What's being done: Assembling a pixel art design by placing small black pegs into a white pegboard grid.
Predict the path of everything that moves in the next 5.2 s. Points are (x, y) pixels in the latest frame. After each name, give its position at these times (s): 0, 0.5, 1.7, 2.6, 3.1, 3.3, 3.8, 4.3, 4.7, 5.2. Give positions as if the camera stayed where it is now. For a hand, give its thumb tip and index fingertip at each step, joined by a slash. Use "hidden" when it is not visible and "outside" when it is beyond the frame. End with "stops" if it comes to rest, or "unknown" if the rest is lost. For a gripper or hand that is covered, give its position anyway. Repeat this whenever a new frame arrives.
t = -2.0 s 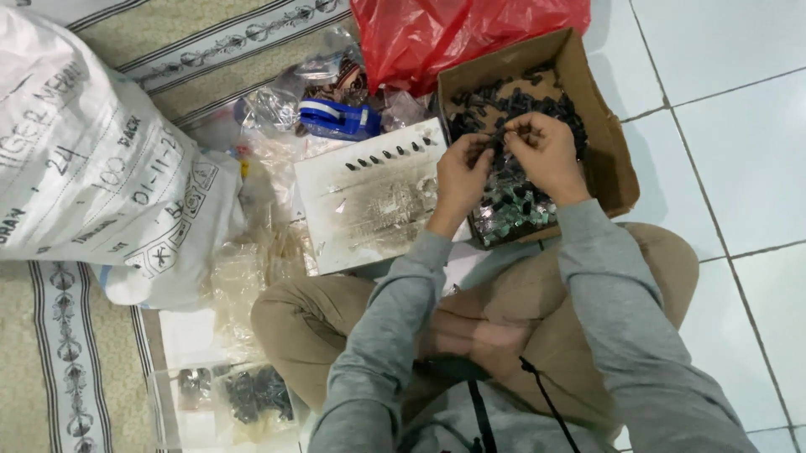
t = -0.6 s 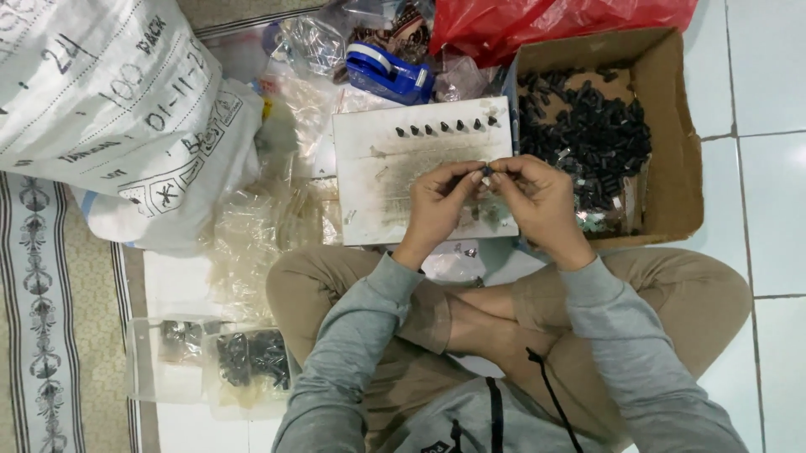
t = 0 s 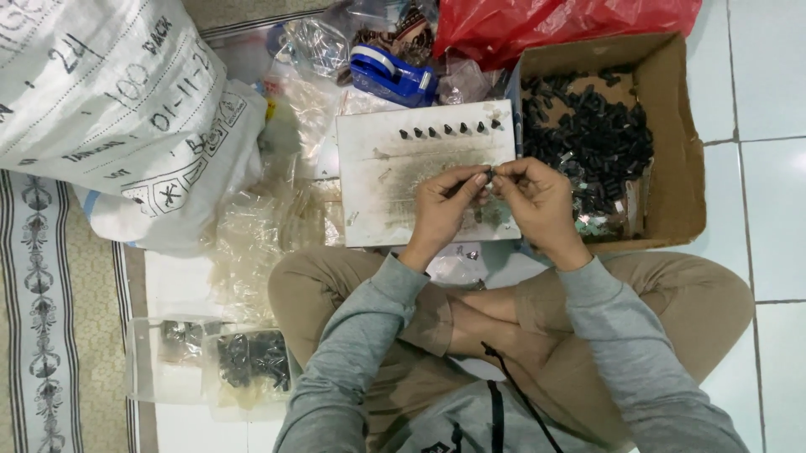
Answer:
small black peg: (489, 172) (488, 173) (473, 163) (389, 132) (392, 125) stops
left hand: (481, 176)/(485, 168) (479, 171)/(484, 160) (463, 167)/(466, 155) (382, 163)/(372, 135) (383, 167)/(365, 138) (385, 143)/(379, 148) (540, 178)/(545, 178) (551, 147)/(549, 151) (549, 142)/(547, 145) (591, 138)/(592, 128)
right hand: (499, 176)/(496, 169) (498, 178)/(497, 165) (479, 171)/(480, 157) (384, 138)/(378, 134) (385, 141)/(374, 126) (415, 131)/(411, 119) (605, 181)/(612, 168) (584, 168)/(578, 159) (571, 157)/(570, 164) (628, 128)/(622, 127)

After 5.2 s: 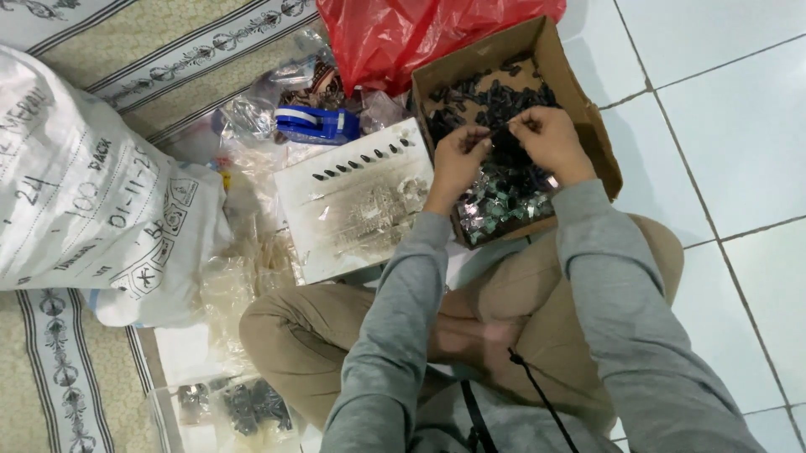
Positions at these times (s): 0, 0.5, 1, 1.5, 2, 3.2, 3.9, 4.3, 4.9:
small black peg: hidden hidden hidden hidden (425, 232) (344, 200) (340, 202) stops
left hand: (487, 142)/(487, 132) (492, 148)/(495, 138) (495, 173)/(495, 164) (478, 161)/(481, 156) (432, 237)/(437, 229) (331, 209)/(328, 197) (322, 210)/(321, 198) stops
right hand: (515, 124)/(512, 124) (495, 140)/(498, 138) (505, 157)/(504, 151) (503, 145)/(502, 135) (500, 160)/(497, 151) (353, 197)/(355, 188) (351, 203)/(348, 188) (339, 209)/(338, 198) (344, 207)/(346, 193)

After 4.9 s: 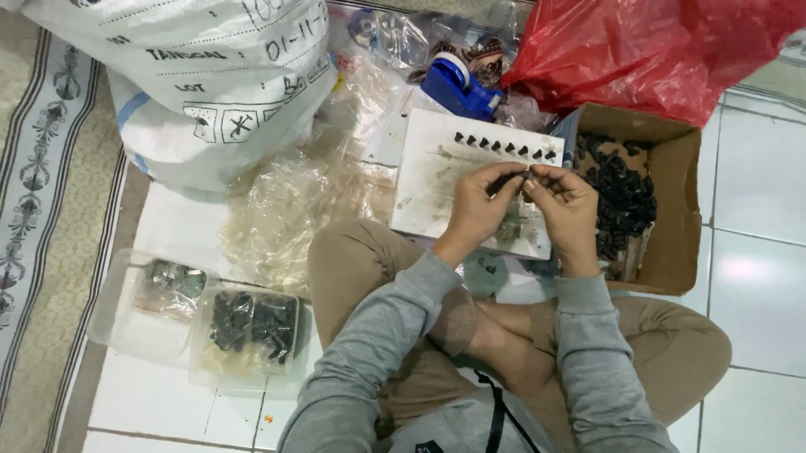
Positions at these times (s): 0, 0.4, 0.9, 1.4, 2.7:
small black peg: (524, 175) (457, 137) (442, 133) (444, 134) (475, 132)
left hand: (521, 178)/(526, 166) (449, 181)/(431, 149) (450, 171)/(431, 141) (449, 169)/(432, 139) (605, 207)/(608, 209)
right hand: (528, 181)/(535, 170) (465, 133)/(464, 121) (451, 135)/(446, 126) (447, 141)/(444, 126) (622, 223)/(615, 215)

